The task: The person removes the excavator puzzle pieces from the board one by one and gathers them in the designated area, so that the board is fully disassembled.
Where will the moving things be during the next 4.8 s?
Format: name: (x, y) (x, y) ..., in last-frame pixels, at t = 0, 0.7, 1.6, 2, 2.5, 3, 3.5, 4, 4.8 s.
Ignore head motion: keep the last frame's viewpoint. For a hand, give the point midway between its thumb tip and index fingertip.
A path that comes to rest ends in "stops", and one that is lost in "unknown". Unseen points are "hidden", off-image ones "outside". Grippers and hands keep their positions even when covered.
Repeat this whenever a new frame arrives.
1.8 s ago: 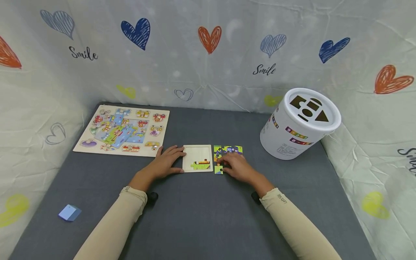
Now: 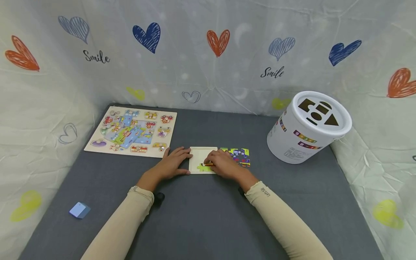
green puzzle edge piece: (203, 168) (205, 167) (230, 163) (235, 171) stops
right hand: (205, 166) (206, 166) (229, 162) (236, 169) (235, 169) (226, 164) (211, 165) stops

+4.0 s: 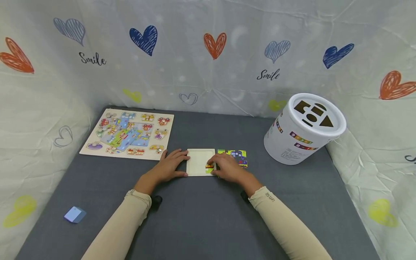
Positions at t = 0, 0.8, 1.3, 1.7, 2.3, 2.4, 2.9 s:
green and red puzzle corner piece: (209, 168) (209, 168) (210, 169) (213, 168) (245, 171) (246, 172) hidden
right hand: (207, 169) (207, 166) (209, 165) (213, 163) (245, 165) (246, 167) unknown

